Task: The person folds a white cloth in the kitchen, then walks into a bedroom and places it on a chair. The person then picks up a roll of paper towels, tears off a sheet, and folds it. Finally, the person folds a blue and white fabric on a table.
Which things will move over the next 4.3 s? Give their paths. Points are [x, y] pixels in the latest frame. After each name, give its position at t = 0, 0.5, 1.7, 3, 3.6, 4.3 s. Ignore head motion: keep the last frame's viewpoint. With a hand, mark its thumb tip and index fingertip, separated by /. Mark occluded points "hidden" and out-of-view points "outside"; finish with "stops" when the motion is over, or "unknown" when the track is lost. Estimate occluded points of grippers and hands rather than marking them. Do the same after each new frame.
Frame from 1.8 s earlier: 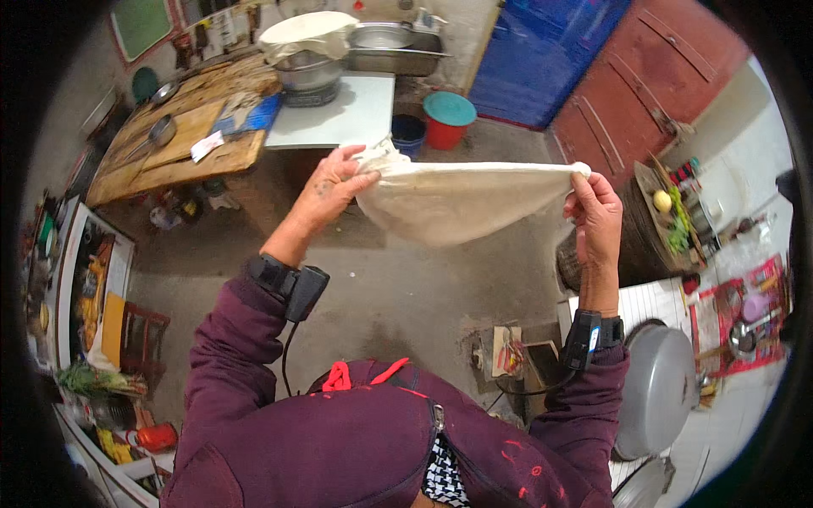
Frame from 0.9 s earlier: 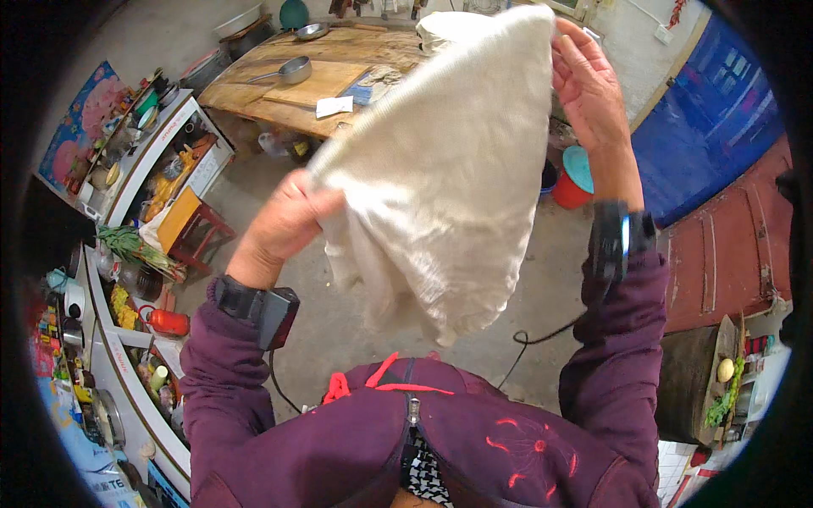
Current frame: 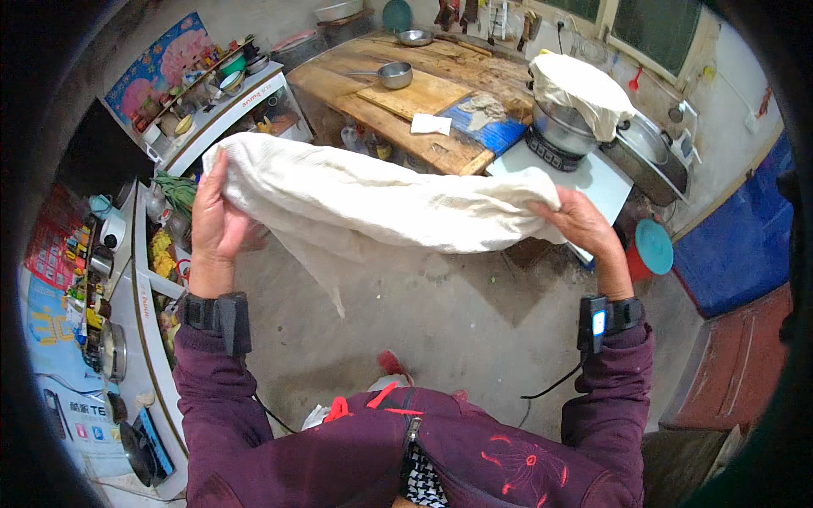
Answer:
white cloth: [387, 206] [292, 172] [270, 142] [286, 109] [245, 139] [241, 124]
left hand: [216, 157]/[235, 143] [189, 168]/[200, 161] [209, 162]/[210, 162] [205, 127]/[213, 122] [229, 122]/[236, 116] [221, 130]/[238, 123]
right hand: [531, 208]/[527, 199] [460, 45]/[443, 49] [361, 79]/[360, 81] [277, 112]/[271, 101] [242, 119]/[236, 128] [228, 117]/[225, 120]

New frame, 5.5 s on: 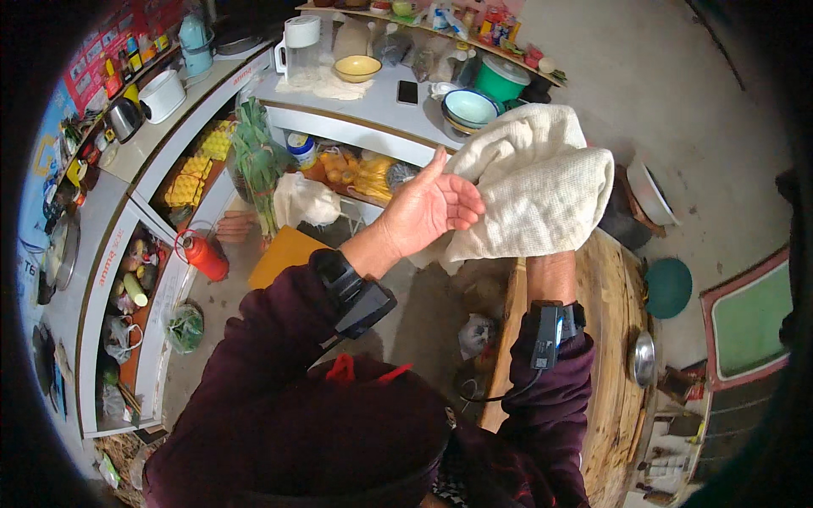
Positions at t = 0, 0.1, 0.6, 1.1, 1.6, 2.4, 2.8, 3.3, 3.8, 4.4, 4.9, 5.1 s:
white cloth: [533, 184] [532, 163] [488, 69] [442, 50] [428, 31] [406, 97] [403, 107] [408, 99] [409, 80] [517, 83] [611, 239] [622, 295]
left hand: [433, 152]/[470, 198] [448, 147]/[486, 199] [438, 90]/[452, 95] [391, 49]/[394, 57] [392, 42]/[393, 43] [384, 109]/[385, 103] [391, 119]/[392, 115] [399, 112]/[401, 106] [386, 76]/[383, 79] [482, 84]/[491, 94] [596, 207]/[598, 225] [631, 274]/[632, 293]
right hand: [557, 202]/[544, 180] [556, 194]/[543, 175] [519, 64]/[501, 52] [473, 48]/[466, 44] [454, 31]/[448, 28] [433, 75]/[430, 81] [416, 102]/[411, 103] [412, 104]/[407, 104] [422, 67]/[425, 68] [554, 67]/[551, 61] [642, 254]/[642, 250] [631, 330]/[633, 328]

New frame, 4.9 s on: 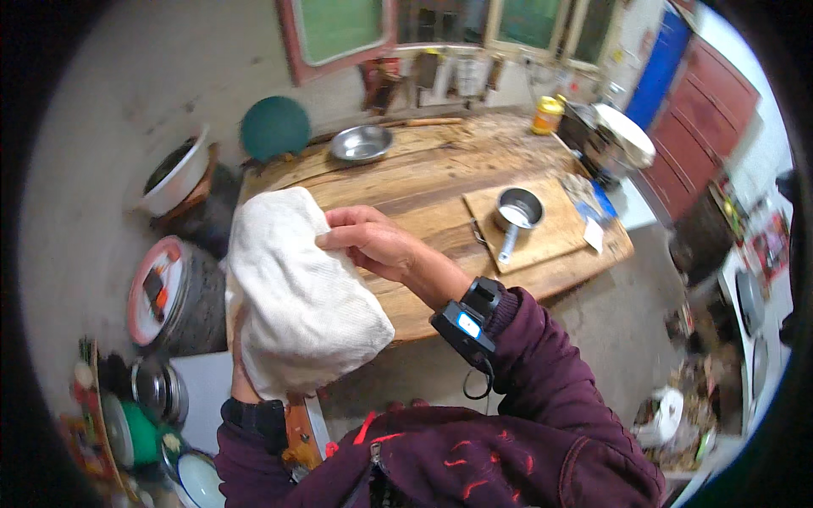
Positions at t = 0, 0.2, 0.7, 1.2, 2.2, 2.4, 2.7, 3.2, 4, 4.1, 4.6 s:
white cloth: [301, 290] [378, 252] [627, 248] [670, 295] [719, 269] [716, 262] [713, 244] [711, 217] [693, 168] [688, 163] [679, 143]
left hand: [257, 320]/[275, 302] [348, 248]/[365, 232] [628, 287]/[637, 265] [699, 275]/[703, 257] [716, 227]/[718, 242] [720, 219]/[725, 233] [715, 216]/[720, 226] [711, 191]/[708, 190] [685, 163]/[683, 157] [685, 153]/[682, 146] [674, 143]/[673, 138]
right hand: [320, 241]/[306, 237] [426, 227]/[412, 219] [633, 269]/[621, 256] [683, 292]/[675, 287] [726, 268]/[722, 265] [722, 259]/[718, 256] [719, 238]/[714, 235] [716, 214]/[712, 212] [696, 164]/[691, 163] [691, 159]/[686, 158] [681, 138]/[676, 138]

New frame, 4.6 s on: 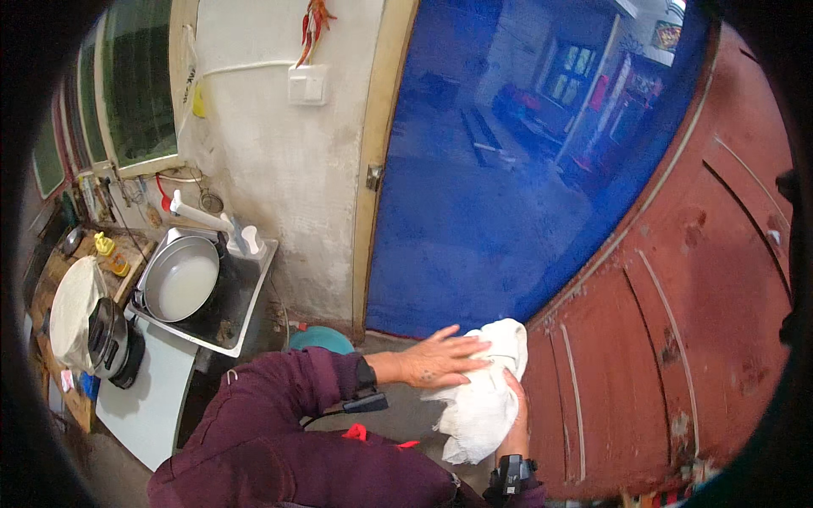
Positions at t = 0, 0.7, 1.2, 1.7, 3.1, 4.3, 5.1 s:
white cloth: [485, 390] [515, 286] [570, 277] [526, 204] [460, 188] [475, 204] [548, 250]
blue mesh door curtain: [508, 165] [508, 165] [508, 165] [508, 150] [376, 120] hidden hidden
left hand: [462, 380]/[481, 360] [280, 88]/[266, 72] [205, 98]/[187, 91] [526, 194]/[532, 182] [456, 124]/[447, 119] [477, 167]/[481, 172] [482, 174]/[486, 179]
right hand: [514, 374]/[496, 364] [546, 279]/[529, 275] [592, 269]/[576, 263] [530, 203]/[524, 194] [465, 182]/[460, 180] [483, 196]/[482, 197] [556, 244]/[554, 247]

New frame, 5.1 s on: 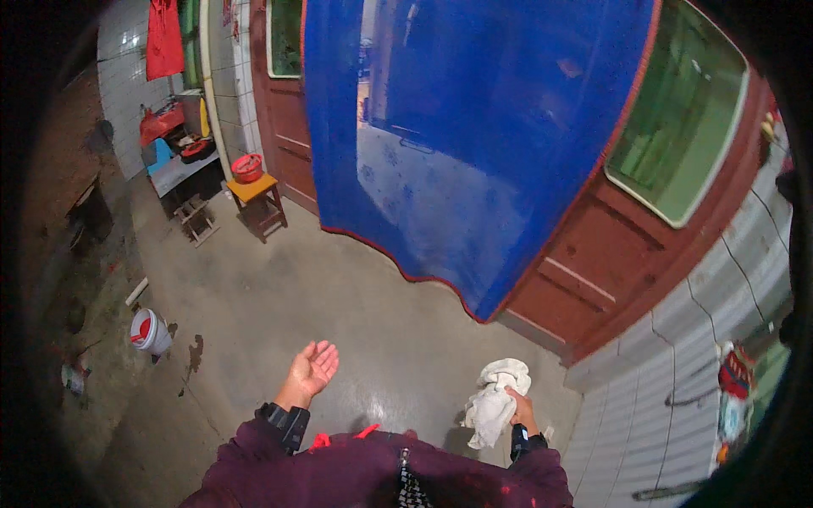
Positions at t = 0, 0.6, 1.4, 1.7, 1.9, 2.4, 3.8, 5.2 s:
white cloth: [495, 400] [420, 284] [355, 187] [387, 162] [457, 148] [636, 139] [490, 118] [364, 82]
blue mesh door curtain: [470, 140] [470, 140] [470, 140] [441, 116] [507, 122] [586, 240] hidden hidden
left hand: [311, 342]/[326, 343] [281, 257]/[292, 258] [276, 230]/[282, 229] [309, 198]/[315, 197] [344, 177]/[351, 176] [397, 154]/[404, 153] [407, 106]/[409, 108] [356, 82]/[356, 83]
right hand: [506, 387]/[501, 384] [425, 269]/[423, 269] [358, 172]/[352, 175] [397, 148]/[389, 152] [481, 128]/[479, 130] [619, 140]/[628, 144] [484, 113]/[483, 118] [366, 79]/[363, 82]

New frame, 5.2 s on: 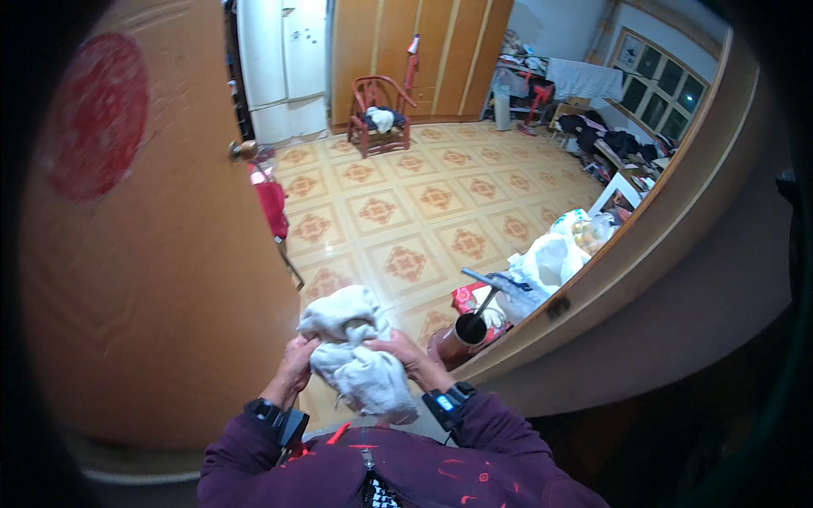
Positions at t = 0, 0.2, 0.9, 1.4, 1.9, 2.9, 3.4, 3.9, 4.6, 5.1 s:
white cloth: [356, 352] [362, 314] [418, 189] [431, 149] [447, 120] [497, 112] [518, 110] [528, 108] [478, 86] [467, 87]
left hand: [320, 340]/[326, 334] [330, 289]/[337, 290] [422, 177]/[416, 176] [428, 140]/[430, 145] [452, 113]/[458, 120] [499, 103]/[502, 111] [518, 105]/[518, 109] [519, 105]/[517, 105] [476, 80]/[473, 87] [465, 83]/[463, 86]
right hand: [366, 346]/[361, 334] [369, 299]/[362, 291] [426, 174]/[423, 177] [439, 136]/[435, 141] [454, 105]/[455, 105] [503, 110]/[500, 114] [521, 110]/[521, 111] [535, 109]/[535, 110] [485, 87]/[480, 87] [476, 88]/[472, 90]

